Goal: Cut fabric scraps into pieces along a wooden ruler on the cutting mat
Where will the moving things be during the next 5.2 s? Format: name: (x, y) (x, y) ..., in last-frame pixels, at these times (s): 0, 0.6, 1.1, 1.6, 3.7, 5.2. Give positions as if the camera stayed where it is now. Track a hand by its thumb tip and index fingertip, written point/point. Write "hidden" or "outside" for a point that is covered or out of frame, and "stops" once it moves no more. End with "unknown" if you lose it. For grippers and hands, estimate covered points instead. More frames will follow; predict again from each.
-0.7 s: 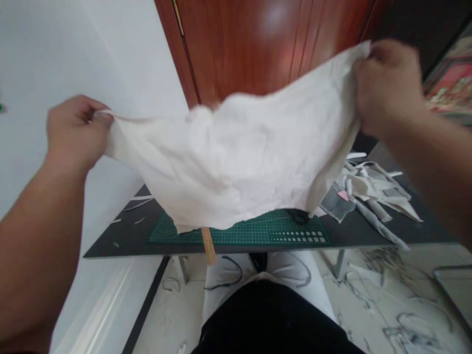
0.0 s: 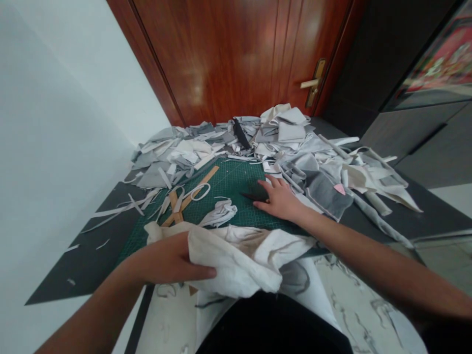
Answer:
large off-white cloth: (236, 258) (232, 255) (229, 262) hidden (251, 219) (257, 202)
black scissors: (267, 201) (291, 201) (309, 186) (320, 199) (342, 205) (342, 205)
wooden ruler: (177, 214) (177, 214) (177, 214) (177, 214) hidden (186, 241)
dark grey fabric piece: (329, 195) (333, 189) (346, 175) (347, 181) stops
left hand: (215, 274)/(223, 263) (204, 281)/(213, 275) (203, 292)/(209, 286) unknown
right hand: (254, 206)/(256, 187) (282, 185)/(284, 184) (300, 176)/(299, 171) (309, 197)/(308, 191) (309, 154)/(312, 147) (256, 183)/(245, 187)

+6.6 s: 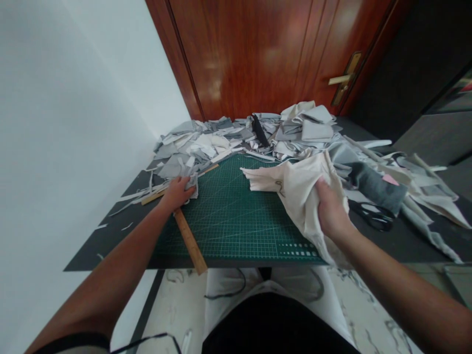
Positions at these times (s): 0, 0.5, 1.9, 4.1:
large off-white cloth: (306, 195) (276, 210) (323, 238) (277, 172)
wooden ruler: (187, 234) (173, 235) (168, 234) (168, 234)
wooden ruler: (155, 196) (144, 197) (148, 194) (148, 194)
crumpled light grey fabric scrap: (189, 185) (176, 184) stops
left hand: (193, 187)/(191, 181) (180, 188)/(178, 180) (275, 217)/(279, 202) (150, 84)/(149, 85)
right hand: (317, 177)/(296, 176) (246, 230)/(236, 230) (302, 212)/(292, 196) (420, 43)/(440, 55)

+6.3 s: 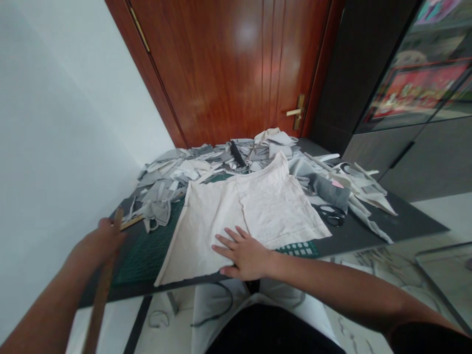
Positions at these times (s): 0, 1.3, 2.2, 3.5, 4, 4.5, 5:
wooden ruler: (106, 273) (231, 217) (235, 219) (240, 217) stops
left hand: (125, 227)/(117, 225) (241, 211)/(243, 199) (235, 219)/(243, 208) (238, 228)/(240, 215) stops
right hand: (219, 275)/(212, 247) (256, 226)/(256, 210) (242, 247)/(240, 227) unknown

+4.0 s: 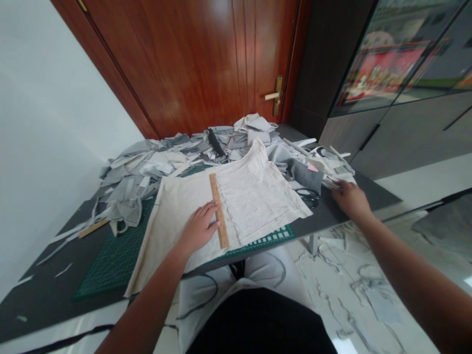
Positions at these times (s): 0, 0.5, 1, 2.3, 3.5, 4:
right hand: (333, 190)/(335, 183) (306, 195)/(307, 187) (289, 198)/(285, 188) (275, 185)/(275, 179) (249, 213)/(250, 196) (241, 200)/(245, 187)

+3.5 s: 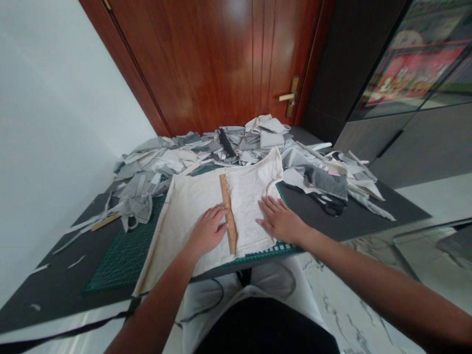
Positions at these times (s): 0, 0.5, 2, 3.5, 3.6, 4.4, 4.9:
right hand: (261, 217)/(262, 200) (252, 203)/(257, 189) (235, 174)/(239, 165) unknown

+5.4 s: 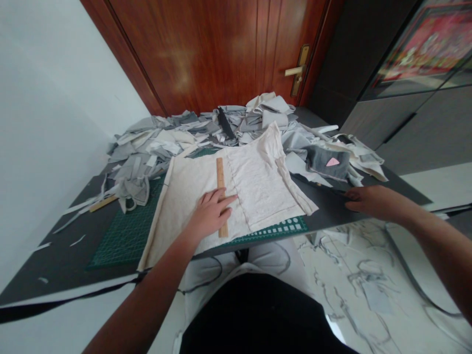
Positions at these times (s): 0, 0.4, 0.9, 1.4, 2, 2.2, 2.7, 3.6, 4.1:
black scissors: (345, 195) (375, 216) (323, 258) (288, 285) (291, 315) (290, 314) (279, 301) (271, 295) (267, 289)
left hand: (229, 209)/(236, 198) (234, 208)/(239, 197) (235, 207)/(241, 196) (223, 212)/(224, 209) (240, 237)/(236, 234) (237, 235)/(234, 235) (239, 235)/(237, 238) (242, 236)/(242, 237) (241, 236)/(241, 239)
right hand: (345, 202)/(345, 199) (383, 223)/(379, 225) (336, 282)/(330, 288) (289, 322)/(286, 311) (297, 350)/outside (293, 335)/(299, 352) (274, 323)/(284, 334) (263, 320)/(276, 325) (258, 311)/(272, 317)

